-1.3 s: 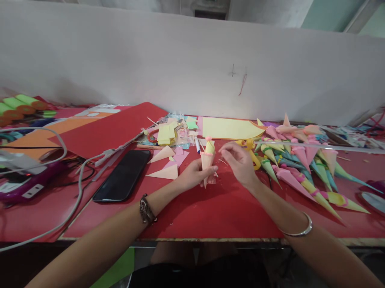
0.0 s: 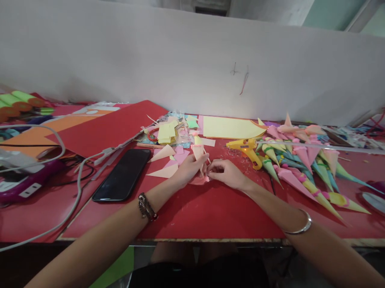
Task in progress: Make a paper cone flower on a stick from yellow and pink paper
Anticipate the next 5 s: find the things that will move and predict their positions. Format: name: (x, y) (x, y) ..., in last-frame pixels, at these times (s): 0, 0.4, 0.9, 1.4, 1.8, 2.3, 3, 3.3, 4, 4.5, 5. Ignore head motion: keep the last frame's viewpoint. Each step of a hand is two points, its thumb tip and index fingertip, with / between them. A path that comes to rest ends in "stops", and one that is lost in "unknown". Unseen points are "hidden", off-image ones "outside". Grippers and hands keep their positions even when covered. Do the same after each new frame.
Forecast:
peach paper cone flower with yellow and pink top: (199, 154) (199, 154) (200, 154) (201, 154) (201, 154) (202, 154) (210, 159) (210, 160) (210, 160) (203, 152) (202, 152)
left hand: (209, 154)/(204, 170) (210, 155)/(206, 171) (210, 156)/(206, 172) (211, 157)/(206, 172) (211, 157)/(206, 171) (214, 159)/(209, 170) (222, 167)/(216, 180) (222, 168)/(216, 181) (223, 169)/(217, 177) (211, 155)/(205, 168) (209, 154)/(203, 167)
right hand: (208, 175)/(207, 177) (219, 153)/(215, 153) (216, 156)/(217, 157) (220, 152)/(217, 157) (218, 152)/(215, 151) (219, 153)/(218, 154) (219, 154)/(217, 153) (218, 153)/(216, 154) (218, 155)/(220, 153) (220, 167)/(217, 168) (212, 174)/(208, 175)

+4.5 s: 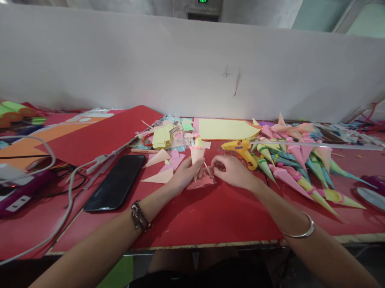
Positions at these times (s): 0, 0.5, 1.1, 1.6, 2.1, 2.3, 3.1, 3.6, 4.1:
left hand: (205, 158)/(200, 171) (204, 157)/(199, 170) (204, 158)/(201, 171) (204, 160)/(204, 172) (204, 159)/(204, 170) (204, 159)/(205, 169) (205, 159)/(204, 170) (204, 157)/(205, 167) (207, 161)/(208, 167)
right hand: (215, 170)/(213, 171) (208, 177)/(204, 178) (207, 167)/(206, 171) (213, 156)/(209, 158) (213, 157)/(208, 155) (212, 158)/(210, 157) (212, 157)/(209, 152) (210, 160)/(203, 159) (208, 165)/(201, 160)

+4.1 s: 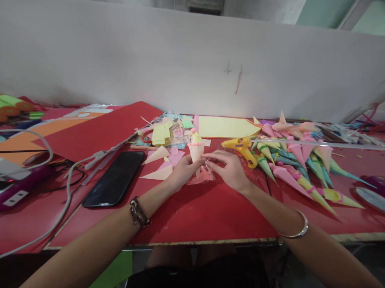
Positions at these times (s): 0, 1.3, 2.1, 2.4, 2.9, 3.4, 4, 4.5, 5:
left hand: (207, 159)/(207, 164) (207, 158)/(204, 165) (209, 160)/(203, 170) (207, 159)/(209, 164) (210, 162)/(194, 181) (209, 158)/(206, 173) (207, 156)/(202, 172) (208, 158)/(211, 165) (208, 159)/(212, 166)
right hand: (207, 162)/(200, 157) (206, 162)/(198, 156) (208, 163)/(198, 158) (214, 156)/(206, 154) (205, 167)/(195, 163) (214, 156)/(205, 152) (215, 152)/(214, 153) (217, 152)/(212, 148) (219, 152)/(217, 153)

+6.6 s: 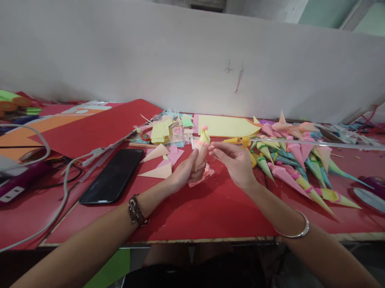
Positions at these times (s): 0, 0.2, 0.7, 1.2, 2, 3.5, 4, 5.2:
left hand: (198, 148)/(198, 170) (199, 149)/(199, 171) (202, 151)/(199, 173) (203, 152)/(199, 173) (214, 165)/(207, 174) (205, 161)/(201, 169) (207, 162)/(200, 171) (206, 161)/(202, 169)
right hand: (215, 151)/(212, 146) (215, 150)/(213, 147) (215, 151)/(214, 150) (215, 149)/(215, 147) (211, 154)/(210, 153) (210, 172)/(205, 173) (205, 171)/(204, 174) (214, 149)/(217, 165)

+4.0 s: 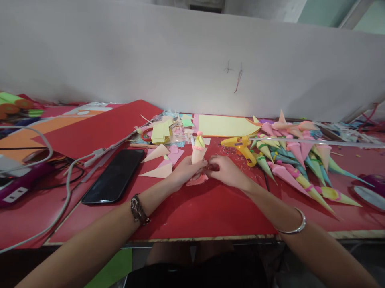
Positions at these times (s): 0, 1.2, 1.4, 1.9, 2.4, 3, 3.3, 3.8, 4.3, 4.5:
peach paper cone flower with yellow and pink top: (198, 153) (196, 152) (196, 152) (197, 152) (200, 155) (201, 156) (200, 158) (198, 159) (198, 165) (197, 169)
left hand: (207, 162)/(200, 171) (206, 160)/(202, 168) (206, 160)/(203, 167) (206, 161)/(202, 167) (209, 163)/(200, 174) (210, 164)/(199, 178) (209, 167)/(202, 179) (208, 169)/(199, 179) (155, 171)/(162, 159) (99, 193)/(99, 171)
right hand: (205, 171)/(205, 173) (214, 148)/(217, 165) (213, 151)/(210, 160) (215, 149)/(206, 145) (213, 153)/(211, 152) (212, 153)/(205, 151) (209, 154)/(207, 154) (206, 157)/(206, 156) (207, 157)/(208, 161) (205, 160)/(207, 164)

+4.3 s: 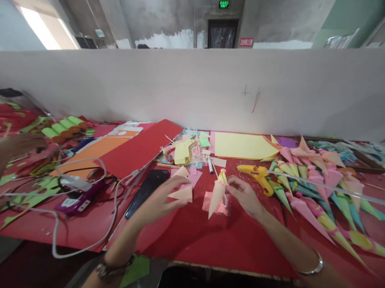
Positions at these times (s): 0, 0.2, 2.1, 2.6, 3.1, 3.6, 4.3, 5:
peach paper cone flower with yellow and pink top: (218, 192) (217, 196) (220, 200) (221, 200) (221, 198) (214, 201) (208, 198) (212, 192)
left hand: (184, 198)/(188, 184) (138, 206)/(137, 186) unknown
right hand: (227, 186)/(227, 189) (225, 189)/(226, 191) (227, 191)/(227, 191) (227, 190)/(227, 191) (229, 189)/(228, 190) (220, 202)/(220, 202) (230, 197)/(228, 196) (230, 204)/(224, 200)

